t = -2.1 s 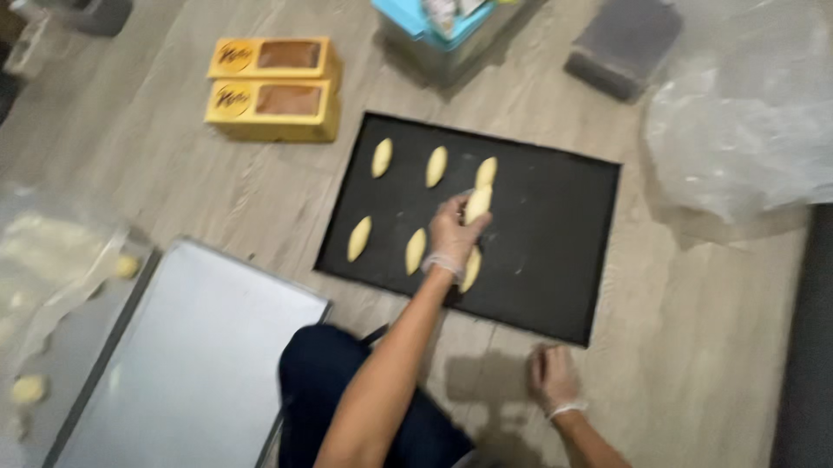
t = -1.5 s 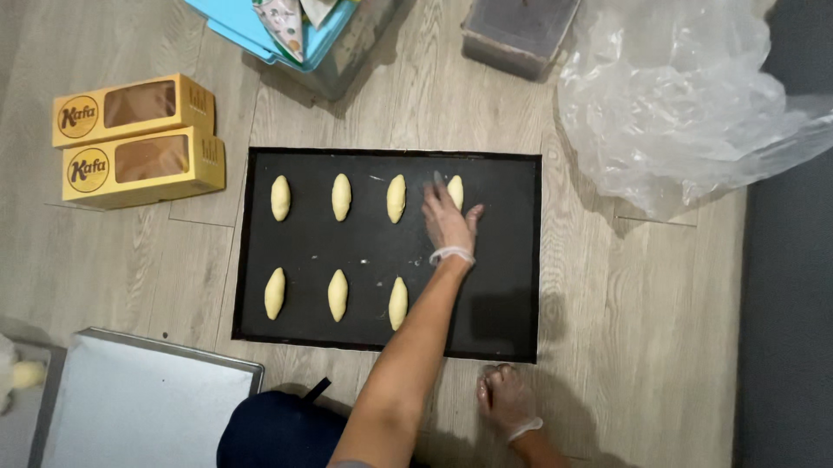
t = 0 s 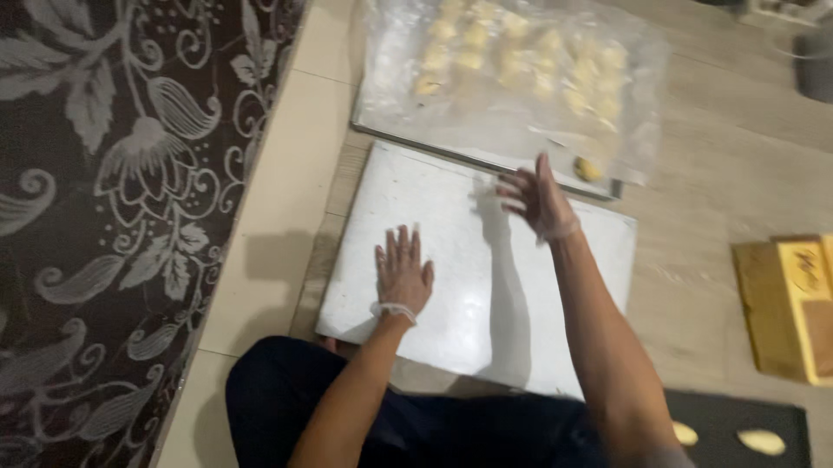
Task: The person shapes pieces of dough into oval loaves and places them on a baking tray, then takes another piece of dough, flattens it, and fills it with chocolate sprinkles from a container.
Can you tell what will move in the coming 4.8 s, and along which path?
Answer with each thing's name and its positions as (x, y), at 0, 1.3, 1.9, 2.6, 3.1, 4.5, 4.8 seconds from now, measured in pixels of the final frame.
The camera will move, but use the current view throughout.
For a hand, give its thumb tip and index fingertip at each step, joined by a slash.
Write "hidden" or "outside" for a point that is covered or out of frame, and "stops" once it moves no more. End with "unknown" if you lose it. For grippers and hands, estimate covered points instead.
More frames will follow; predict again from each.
pale yellow dough piece: hidden (508, 157) (518, 241) (537, 388) (517, 377) (476, 362) (468, 359)
left hand: (431, 271)/(418, 239) (439, 274)/(425, 237) (481, 308)/(489, 321) (534, 363)/(534, 366) (511, 333)/(521, 367) (477, 368)/(493, 336) (462, 350)/(468, 338)
right hand: (547, 154)/(517, 174) (501, 156)/(504, 164) (521, 337)/(498, 331) (566, 390)/(539, 376) (556, 357)/(528, 368) (483, 371)/(485, 356) (483, 374)/(485, 366)

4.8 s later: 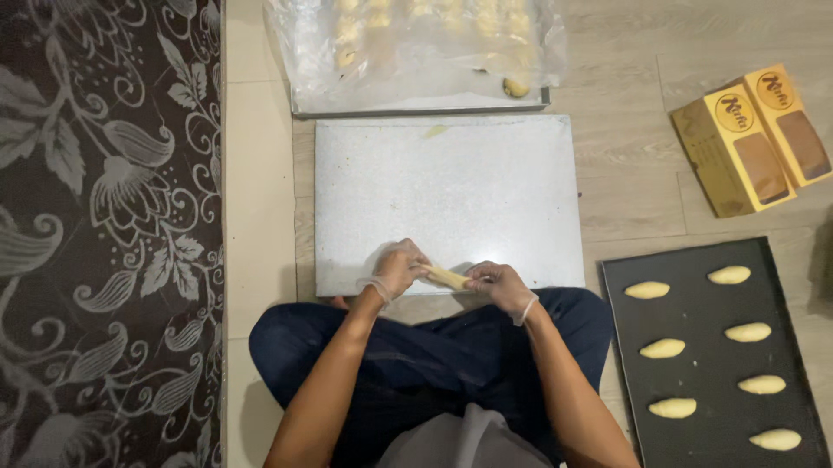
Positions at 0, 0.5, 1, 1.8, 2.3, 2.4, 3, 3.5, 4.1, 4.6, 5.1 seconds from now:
pale yellow dough piece: (446, 277) (449, 215) (449, 219) (448, 223) (453, 211) (456, 206) (454, 212) (452, 211) (455, 217) (457, 218) (454, 211)
left hand: (439, 271)/(441, 260) (445, 254)/(438, 225) (454, 242)/(448, 227) (443, 266)/(440, 249) (452, 233)/(452, 220) (458, 217)/(459, 215) (457, 245)/(453, 224) (457, 238)/(457, 215) (456, 228)/(455, 211) (455, 235)/(456, 219) (459, 243)/(461, 214)
right hand: (463, 285)/(465, 279) (459, 258)/(461, 235) (449, 256)/(451, 230) (462, 273)/(459, 258) (455, 240)/(452, 219) (458, 224)/(452, 206) (450, 244)/(447, 221) (452, 242)/(448, 219) (461, 228)/(456, 211) (461, 238)/(459, 217) (459, 247)/(455, 222)

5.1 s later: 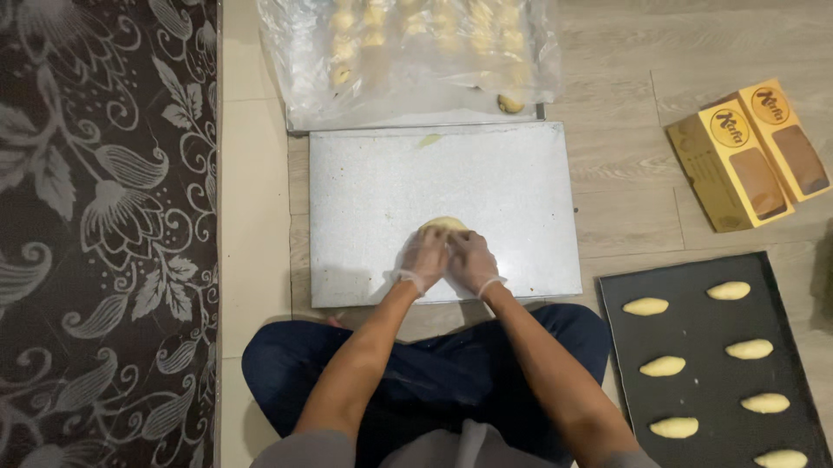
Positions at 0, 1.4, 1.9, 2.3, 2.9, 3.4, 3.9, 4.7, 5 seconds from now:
pale yellow dough piece: (445, 226) (443, 246) (442, 251) (441, 255) (445, 262) (442, 264) (444, 268) (438, 261) (427, 260)
left hand: (450, 258)/(452, 229) (433, 195)/(457, 221) (456, 277)/(456, 253) (411, 208)/(445, 227) (448, 288)/(444, 253) (447, 288)/(437, 246) (447, 287)/(447, 263) (431, 280)/(431, 255) (425, 278)/(421, 249)
right hand: (450, 262)/(446, 237) (452, 225)/(442, 220) (452, 280)/(455, 250) (486, 213)/(455, 220) (443, 290)/(448, 255) (444, 284)/(456, 249) (444, 282)/(448, 264) (462, 285)/(458, 247) (435, 277)/(430, 257)

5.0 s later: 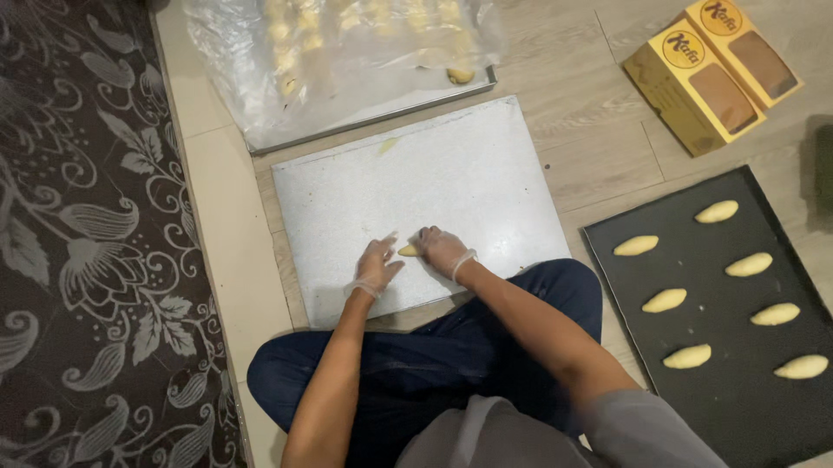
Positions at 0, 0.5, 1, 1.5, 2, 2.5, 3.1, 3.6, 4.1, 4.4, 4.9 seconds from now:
pale yellow dough piece: (410, 250) (631, 241) outside (826, 404) (821, 404) (821, 404) hidden hidden hidden hidden hidden
pale yellow dough piece: hidden hidden hidden hidden hidden hidden hidden (381, 31) (397, 107) (406, 153) (429, 186)
clear plastic cover sheet: (346, 55) (346, 55) (346, 55) (346, 55) (346, 55) (346, 55) (346, 55) (327, 2) (355, 35) stops
left hand: (411, 268)/(401, 240) (406, 249)/(401, 232) (471, 222)/(457, 216) (452, 230)/(444, 220) (441, 227)/(431, 223) (417, 224)/(390, 192) (425, 219)/(402, 196) (425, 219)/(400, 190) (425, 216)/(401, 189) (425, 218)/(400, 195) (422, 217)/(402, 197)
right hand: (420, 264)/(412, 246) (619, 263)/(636, 245) outside (820, 390)/outside outside (630, 234)/(624, 233) (428, 97)/(431, 96) (409, 14)/(392, 12) (378, 46)/(376, 43) (412, 162)/(403, 156) (425, 55)/(436, 44)

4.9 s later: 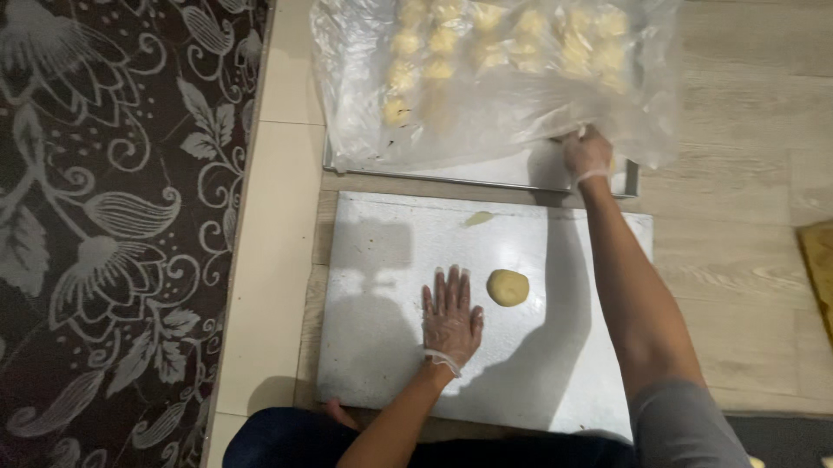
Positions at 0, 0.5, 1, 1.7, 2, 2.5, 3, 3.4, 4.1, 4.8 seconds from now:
pale yellow dough piece: (508, 287) (508, 287) (508, 287) (508, 287) (508, 287) (502, 288) (485, 377) (522, 406) (515, 433) (477, 412)
round dough ball: hidden (517, 203) (572, 169) (569, 380) (621, 317) (596, 310) stops
left hand: (483, 317)/(468, 280) (482, 317)/(467, 279) (486, 319)/(471, 280) (461, 377)/(439, 330) (451, 403)/(424, 344) (447, 405)/(423, 347) (456, 347)/(480, 352) (504, 378)/(520, 388) (505, 372)/(516, 416) (486, 409)/(478, 404)
right hand: (560, 130)/(577, 121) (521, 205)/(507, 181) (569, 150)/(579, 152) (589, 344)/(571, 342) (653, 276)/(637, 283) (488, 285)/(508, 273) (534, 370)/(482, 360) (565, 385)/(544, 375) (561, 394)/(529, 407) (489, 417)/(491, 391)

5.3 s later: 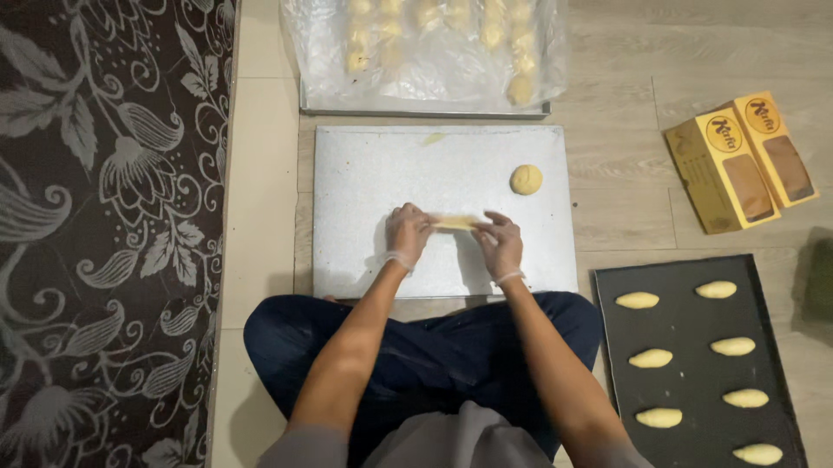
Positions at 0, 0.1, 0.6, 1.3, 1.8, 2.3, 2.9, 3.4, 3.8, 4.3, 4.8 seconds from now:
left hand: (440, 234)/(439, 229) (443, 226)/(440, 225) (453, 267)/(446, 246) (444, 264)/(449, 245) (445, 256)/(446, 247) (454, 238)/(456, 233) (455, 244)/(456, 228) (455, 243)/(457, 222) (452, 249)/(453, 226) (456, 266)/(459, 243) (458, 271)/(463, 248)
right hand: (468, 234)/(470, 230) (467, 228)/(463, 220) (463, 270)/(463, 251) (460, 272)/(460, 246) (450, 266)/(452, 248) (457, 249)/(455, 225) (456, 243)/(454, 223) (463, 245)/(464, 224) (464, 253)/(465, 224) (454, 266)/(453, 237) (456, 273)/(453, 244)

